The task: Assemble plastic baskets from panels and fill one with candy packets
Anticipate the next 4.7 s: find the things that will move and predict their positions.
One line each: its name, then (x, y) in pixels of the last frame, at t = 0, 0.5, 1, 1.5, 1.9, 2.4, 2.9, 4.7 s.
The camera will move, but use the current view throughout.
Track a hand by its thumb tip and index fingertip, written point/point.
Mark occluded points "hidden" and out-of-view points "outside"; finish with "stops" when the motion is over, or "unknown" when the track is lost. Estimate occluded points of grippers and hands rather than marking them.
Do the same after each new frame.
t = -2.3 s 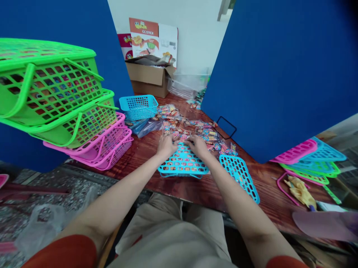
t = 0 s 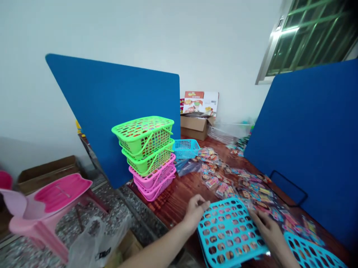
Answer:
blue lidded basket filled with candy: (229, 232) (222, 231) (198, 207) (196, 201) (195, 188) (196, 191) (197, 188) (193, 171)
empty blue open basket: (186, 149) (186, 149) (186, 149) (189, 148) (231, 154) (252, 197) (264, 239) hidden
left hand: (211, 200)/(205, 207) (190, 212)/(192, 203) (200, 243)/(209, 231) (202, 226)/(207, 219) (204, 213)/(206, 204) (211, 206)/(202, 186) (208, 198)/(201, 182) unknown
right hand: (249, 213)/(248, 218) (243, 206)/(243, 213) (202, 166)/(201, 165) (193, 150)/(196, 149) (238, 164)/(241, 163) (270, 219)/(268, 210) outside/(295, 253) (195, 153)/(199, 146)

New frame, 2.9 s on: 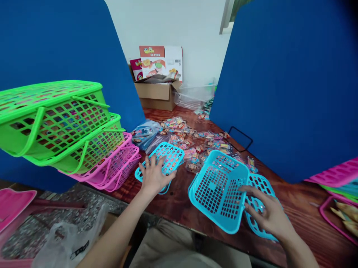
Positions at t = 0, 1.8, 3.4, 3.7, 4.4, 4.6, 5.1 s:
blue lidded basket filled with candy: (161, 166) (156, 149) stops
empty blue open basket: (219, 191) hidden hidden (162, 188) (154, 197) (144, 205) (130, 218)
right hand: (245, 202)/(240, 192) (160, 128)/(164, 120) (170, 135)/(173, 131) (180, 140)/(181, 136) (187, 161)/(185, 155) (181, 156)/(183, 159) (160, 157)/(164, 160)

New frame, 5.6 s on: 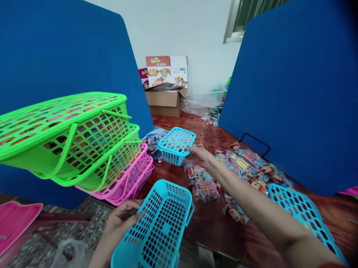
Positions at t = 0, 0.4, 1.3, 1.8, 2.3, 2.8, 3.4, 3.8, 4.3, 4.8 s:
blue lidded basket filled with candy: (177, 145) (182, 133) stops
empty blue open basket: (157, 229) (168, 191) (166, 174) stops
bunch of candy packets: hidden hidden (215, 210) (217, 211) (217, 211) (217, 207) (221, 206) (214, 221) (212, 236) (212, 242)
left hand: (145, 212)/(141, 211) (158, 180)/(158, 180) (205, 221)/(208, 211) (212, 224)/(209, 217) (207, 217)/(205, 211) (211, 212)/(207, 214) (218, 217)/(213, 214) (216, 241)/(221, 226) (206, 235)/(213, 236) (207, 240)/(213, 239)
right hand: (184, 147)/(186, 149) (185, 134)/(184, 135) (218, 205)/(209, 199) (213, 188)/(204, 177) (236, 193)/(234, 188) (249, 190)/(250, 190) (226, 217)/(223, 208) (223, 236)/(219, 229) (219, 208)/(219, 195) (228, 221)/(227, 214)

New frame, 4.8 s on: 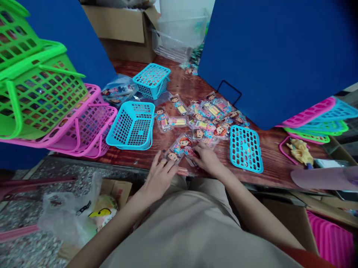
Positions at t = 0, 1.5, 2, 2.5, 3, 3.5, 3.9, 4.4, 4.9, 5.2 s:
bunch of candy packets: (176, 170) (176, 162) (163, 166) (164, 166) (164, 166) (164, 167) stops
cartoon packet of yellow and pink candy sticks: (175, 122) (175, 122) (175, 122) (175, 122) (175, 122) (175, 122) (172, 122) (179, 110) hidden hidden
cartoon packet of pink candy sticks: (162, 119) (162, 119) (162, 119) (162, 119) (162, 119) (162, 119) (162, 119) (162, 119) (162, 121) (171, 123)
cartoon candy stick packet: (191, 155) (205, 151) (177, 147) stops
cartoon packet of yellow candy sticks: (205, 126) (205, 126) (205, 126) (208, 124) (183, 142) (174, 144) stops
left hand: (172, 170)/(177, 168) (171, 166)/(178, 160) (160, 170)/(166, 164) (160, 171)/(167, 165) (161, 170)/(168, 164) (160, 170)/(168, 164) (160, 172)/(168, 165) stops
right hand: (191, 156)/(192, 152) (201, 151)/(200, 145) (191, 131)/(189, 129) (210, 124)/(214, 125) (192, 135)/(196, 138) (210, 139)/(213, 134) (176, 127)/(174, 124) (176, 109)/(180, 107) (158, 121)/(161, 116) (178, 129)/(181, 126)

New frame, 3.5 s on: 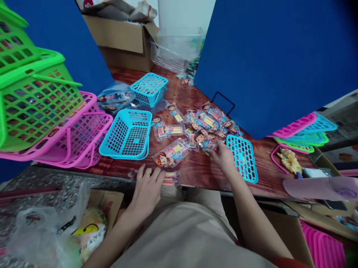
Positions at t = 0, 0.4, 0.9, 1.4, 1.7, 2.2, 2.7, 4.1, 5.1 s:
bunch of candy packets: (161, 178) (161, 179) (162, 179) (162, 179) (161, 180) (176, 183) (177, 178) (176, 176) (172, 174)
cartoon packet of yellow and pink candy sticks: (171, 130) (170, 131) (177, 119) hidden hidden hidden hidden hidden hidden
cartoon packet of pink candy sticks: (159, 127) (159, 127) (159, 127) (159, 129) (169, 132) (174, 155) (170, 163) hidden hidden
cartoon candy stick packet: (173, 155) (173, 155) (173, 155) (173, 155) (173, 155) (174, 162) (174, 167) hidden hidden
left hand: (157, 182)/(165, 174) (157, 183)/(165, 175) (157, 186)/(164, 175) (157, 186)/(165, 175) (159, 185)/(166, 176) (172, 186)/(178, 179) (174, 181)/(179, 174) (173, 183)/(179, 175) (169, 183)/(177, 168)
right hand: (207, 148)/(210, 143) (173, 136)/(171, 133) (174, 118)/(177, 116) (155, 129)/(159, 125) (175, 138)/(178, 135) (182, 162)/(173, 150) (175, 167)/(172, 160) (186, 175)/(180, 156) (191, 142)/(194, 133)

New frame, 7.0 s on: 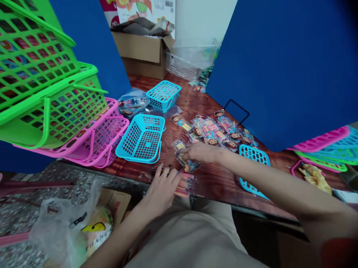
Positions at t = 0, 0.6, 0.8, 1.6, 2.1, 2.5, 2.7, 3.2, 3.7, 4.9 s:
bunch of candy packets: (178, 183) (178, 184) (178, 183) (178, 184) (178, 184) (177, 182) (178, 183) (178, 183) (178, 183) (183, 175)
small bunch of cartoon candy packets: (185, 145) (184, 135) (181, 147) (180, 125) (177, 126) (182, 158) (182, 158) (182, 158) (182, 158) (187, 164)
left hand: (171, 192)/(181, 177) (172, 192)/(181, 176) (172, 193)/(180, 176) (173, 193)/(180, 176) (172, 193)/(180, 175) (174, 189)/(181, 174) (174, 190)/(181, 174) (174, 190)/(181, 175) (175, 190)/(182, 176) (180, 191)/(189, 173)

